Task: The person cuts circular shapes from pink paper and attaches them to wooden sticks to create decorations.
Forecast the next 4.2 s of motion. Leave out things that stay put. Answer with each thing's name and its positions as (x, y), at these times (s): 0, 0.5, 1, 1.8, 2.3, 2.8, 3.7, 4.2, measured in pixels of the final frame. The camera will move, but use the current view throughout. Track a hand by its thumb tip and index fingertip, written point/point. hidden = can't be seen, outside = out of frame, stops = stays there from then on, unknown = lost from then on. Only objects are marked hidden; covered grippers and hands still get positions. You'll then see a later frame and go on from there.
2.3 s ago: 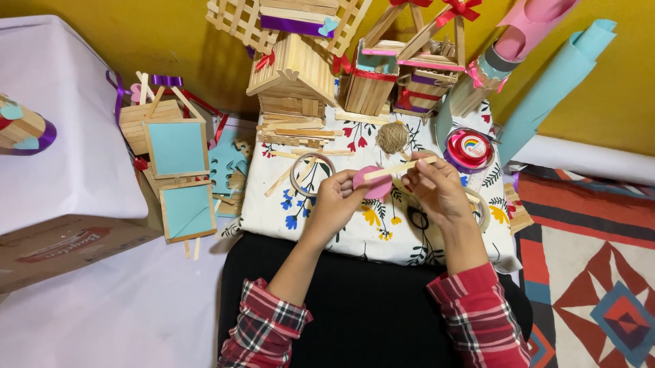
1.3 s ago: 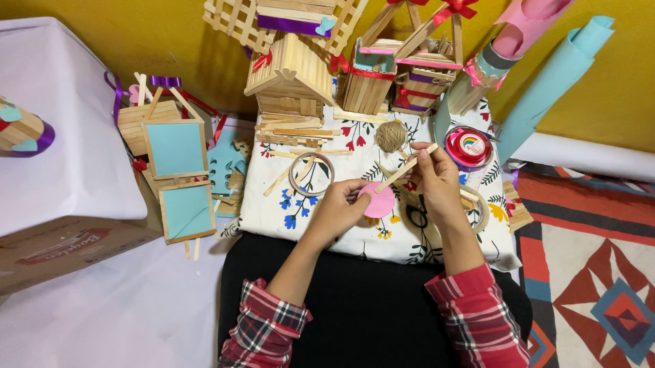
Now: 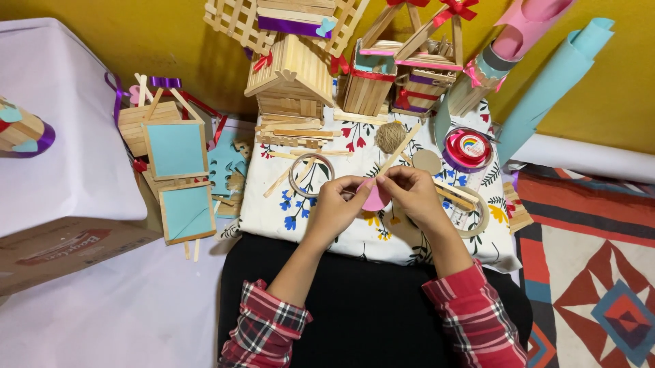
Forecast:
pink paper circle: (374, 195) (378, 199) (376, 207) (376, 201) (375, 202) (374, 213) (372, 202) (374, 200)
wooden craft stick: (397, 152) (398, 151) (395, 160) (400, 168) (401, 167) (396, 173) stops
left hand: (371, 189)/(376, 184) (373, 189)/(373, 185) (372, 196)/(372, 192) (364, 197)/(366, 190) (365, 196)/(366, 191) (366, 200)/(368, 199) (378, 202)/(375, 181) (371, 202)/(372, 185)
right hand: (374, 180)/(376, 182) (377, 180)/(378, 180) (377, 182)/(377, 178) (416, 156)/(418, 151) (415, 155)/(417, 150) (406, 160)/(406, 152) (399, 164)/(397, 155) (407, 161)/(406, 152)

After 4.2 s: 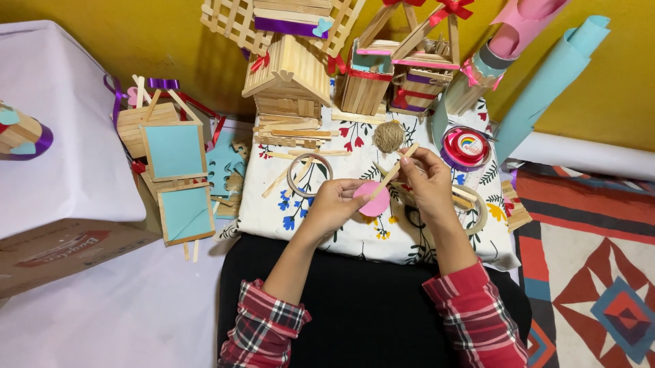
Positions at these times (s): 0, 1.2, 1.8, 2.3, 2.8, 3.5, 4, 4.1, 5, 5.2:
pink paper circle: (372, 198) (365, 168) (353, 169) (353, 170) (349, 167) (349, 168) (344, 169) (344, 169) (351, 170) (353, 170)
wooden craft stick: (394, 171) (378, 200) hidden hidden hidden (365, 189) (364, 199) (363, 199) (367, 194) (368, 195)
left hand: (369, 200)/(370, 183) (353, 171)/(354, 164) (357, 169)/(351, 169) (356, 178)/(349, 173) (356, 173)/(350, 168) (357, 171)/(352, 175) (358, 171)/(353, 178) stops
right hand: (404, 159)/(404, 150) (372, 190)/(368, 189) (370, 189)/(362, 185) (372, 188)/(364, 185) (368, 186)/(361, 181) (363, 183)/(358, 184) (359, 186)/(354, 184) (359, 186)/(353, 185) (365, 186)/(360, 180) (366, 185)/(362, 185)

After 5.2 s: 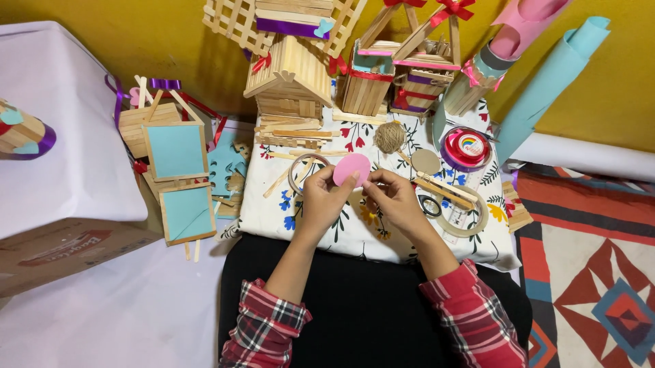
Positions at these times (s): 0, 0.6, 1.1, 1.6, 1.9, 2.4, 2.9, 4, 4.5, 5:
pink paper circle: (352, 170) (348, 170) (342, 161) (369, 148) (358, 151) (339, 158) (344, 158) (323, 153) (328, 154) (338, 155)
wooden craft stick: (368, 194) (371, 198) (362, 198) (371, 178) (368, 180) (363, 177) (367, 178) (371, 163) (367, 168) (358, 174)
left hand: (359, 175)/(354, 180) (354, 173)/(352, 175) (357, 171)/(352, 174) (364, 177)/(354, 159) (362, 174)/(353, 161) (337, 161)/(343, 167) (341, 160)/(346, 166) (318, 159)/(325, 159) (322, 159)/(329, 159) (334, 162)/(341, 161)
right hand: (365, 184)/(361, 184) (366, 184)/(361, 184) (361, 193)/(356, 191) (370, 182)/(367, 181) (367, 185)/(368, 187) (366, 181)/(365, 179) (368, 180)/(366, 182) (382, 170)/(375, 160) (379, 174)/(374, 170) (363, 180)/(358, 178)

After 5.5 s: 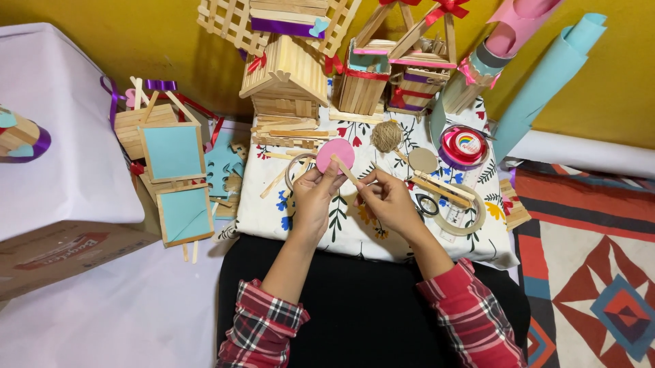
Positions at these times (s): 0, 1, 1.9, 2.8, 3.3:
pink paper circle: (336, 156) (367, 145) (383, 133) (363, 188) (364, 187)
wooden craft stick: (355, 180) (375, 173) (386, 161) (388, 187) hidden
small thin tape roll: (307, 175) (307, 175) (307, 175) (307, 175) (332, 168)
left hand: (335, 163)/(337, 162) (306, 159)/(305, 149) (334, 176)/(332, 175) (355, 193)/(350, 183) (344, 186)/(341, 184)
right hand: (359, 186)/(357, 186) (375, 183)/(375, 180) (384, 170)/(387, 170) (387, 195)/(392, 195) (374, 182)/(374, 165)

